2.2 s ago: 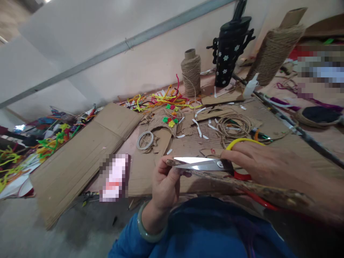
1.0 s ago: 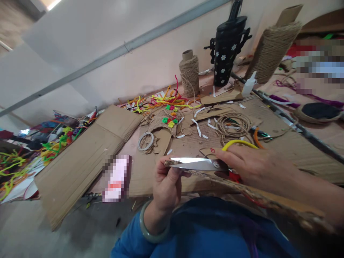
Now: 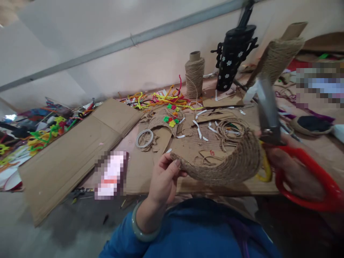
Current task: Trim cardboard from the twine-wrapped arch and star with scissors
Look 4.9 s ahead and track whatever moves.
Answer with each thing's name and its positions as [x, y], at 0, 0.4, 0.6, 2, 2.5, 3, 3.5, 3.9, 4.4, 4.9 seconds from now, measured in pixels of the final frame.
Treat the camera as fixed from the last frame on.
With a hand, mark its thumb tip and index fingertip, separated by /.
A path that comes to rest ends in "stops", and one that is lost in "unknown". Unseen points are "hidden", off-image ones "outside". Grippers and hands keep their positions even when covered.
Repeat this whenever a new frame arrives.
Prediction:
red and yellow scissors: [273, 140] [266, 150] [257, 149] [269, 154] [262, 155] [246, 152] [240, 154] stops
plain twine-wrapped arch: [223, 171] [217, 172] [213, 175] [197, 175] [197, 165] [174, 156] [175, 157] [165, 148] [175, 146] [169, 143]
left hand: [181, 160]/[177, 159] [181, 156]/[180, 159] [180, 153]/[180, 159] [192, 161]/[188, 155] [194, 163]/[192, 155] [186, 163]/[183, 154] [191, 169]/[186, 157] [202, 168]/[200, 163] [208, 173]/[204, 162] [203, 168]/[201, 157]
right hand: [272, 147]/[249, 136] [240, 155]/[236, 147] [237, 157]/[234, 144] [242, 160]/[246, 152] [233, 159]/[241, 154] [245, 160]/[243, 145] [226, 166]/[223, 172] [209, 163]/[208, 173] [203, 167]/[206, 173] [205, 168]/[207, 176]

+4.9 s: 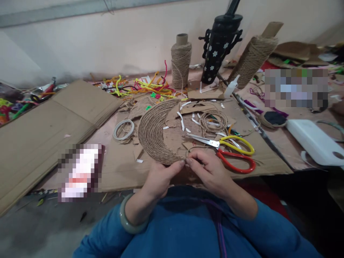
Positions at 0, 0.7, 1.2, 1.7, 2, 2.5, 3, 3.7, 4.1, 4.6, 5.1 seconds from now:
plain twine-wrapped arch: [150, 135] [152, 136] [160, 137] [180, 140] [192, 143] [195, 149] [190, 168] [186, 157] [193, 146] [195, 143] [191, 150]
right hand: [186, 159]/[187, 166] [186, 158]/[184, 163] [185, 158]/[184, 163] [201, 141]/[197, 138] [213, 138]/[212, 134] [213, 150]/[211, 146] [199, 166]/[189, 150] [204, 157]/[194, 146] [211, 147]/[205, 136] [215, 146]/[210, 136] [210, 150]/[205, 139]

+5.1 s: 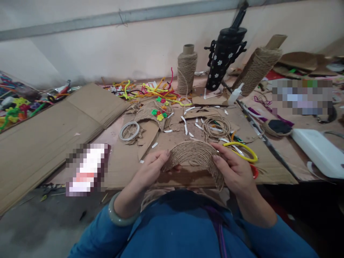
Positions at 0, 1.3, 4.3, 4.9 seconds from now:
plain twine-wrapped arch: [193, 153] [192, 143] [176, 148] [176, 148]
left hand: [170, 150]/[176, 163] [165, 158]/[165, 169] [157, 174]/[156, 159] [152, 174]/[155, 166]

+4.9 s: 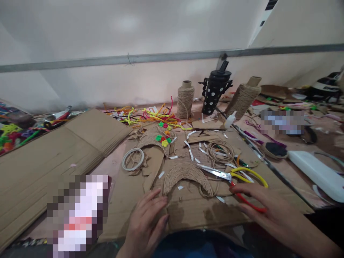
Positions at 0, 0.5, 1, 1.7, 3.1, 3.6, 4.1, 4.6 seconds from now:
white tape roll: [133, 159] [133, 159] [136, 156] [117, 158] stops
large cardboard offcut with curved cutout: [207, 125] [207, 125] [207, 125] [207, 125] [226, 110] [177, 165] [76, 171] [40, 195]
left hand: [164, 215]/[167, 204] [160, 215]/[165, 209] [158, 219]/[164, 214] [157, 217]/[162, 217] [158, 213]/[163, 211] [146, 200]/[158, 191] [68, 211]/[63, 207] [28, 242]/[17, 240]
right hand: [239, 202]/[232, 191] [161, 162]/[161, 162] [146, 162]/[147, 161] [159, 142]/[161, 137] [233, 116]/[228, 117] [204, 168]/[197, 168] [167, 162]/[164, 161] [143, 165]/[142, 158]

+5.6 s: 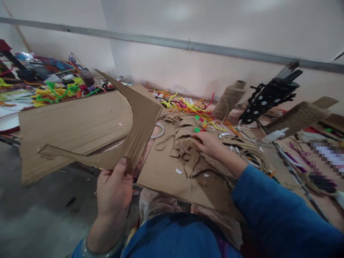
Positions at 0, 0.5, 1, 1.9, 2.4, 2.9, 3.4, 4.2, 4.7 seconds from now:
large cardboard offcut with curved cutout: [139, 133] [133, 136] [134, 135] [146, 135] [154, 136] [155, 137] [184, 129] [182, 123] [170, 127]
twine arch with colorful flowers: [192, 128] [191, 126] [193, 125] [208, 133] [203, 127] stops
twine star with loop: [184, 146] [181, 147] [181, 147] [193, 138] [192, 138] [194, 136] [261, 109] [271, 120] [257, 121]
left hand: [126, 157]/[122, 150] [123, 158]/[118, 156] [124, 157]/[120, 157] [132, 157]/[127, 154] [138, 159]/[135, 154] [141, 158]/[138, 154] [167, 144]/[162, 142] [178, 122]/[174, 121] [147, 128]/[147, 129]
right hand: [191, 144]/[190, 138] [194, 135]/[194, 128] [196, 129]/[197, 122] [212, 137]/[210, 128] [199, 141]/[194, 132] [193, 137]/[193, 133] [260, 107]/[261, 104] [275, 122]/[274, 118] [259, 123]/[259, 118]

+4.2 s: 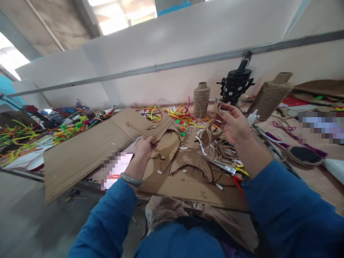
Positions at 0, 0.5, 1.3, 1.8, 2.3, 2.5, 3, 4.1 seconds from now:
large cardboard offcut with curved cutout: [157, 131] [143, 137] [97, 139] stops
twine star with loop: [218, 111] [207, 114] [202, 118] [205, 121] [206, 120] [207, 121] [207, 118] [206, 111]
pointed cardboard scrap with star cutout: [168, 148] [168, 148] [168, 148] [172, 145] [168, 139] [168, 140] [167, 140] [178, 151]
left hand: [155, 131]/[155, 131] [126, 142]/[127, 142] [150, 153]/[150, 145] [177, 156]/[173, 144] [169, 144]/[171, 138] [166, 149]/[170, 142] [160, 149]/[165, 144] [178, 173]/[179, 160]
right hand: [219, 112]/[223, 108] [208, 116]/[214, 111] [202, 121]/[208, 115] [205, 123]/[210, 117] [206, 124]/[211, 117] [207, 124]/[211, 118] [207, 122]/[211, 116] [208, 110]/[212, 104]

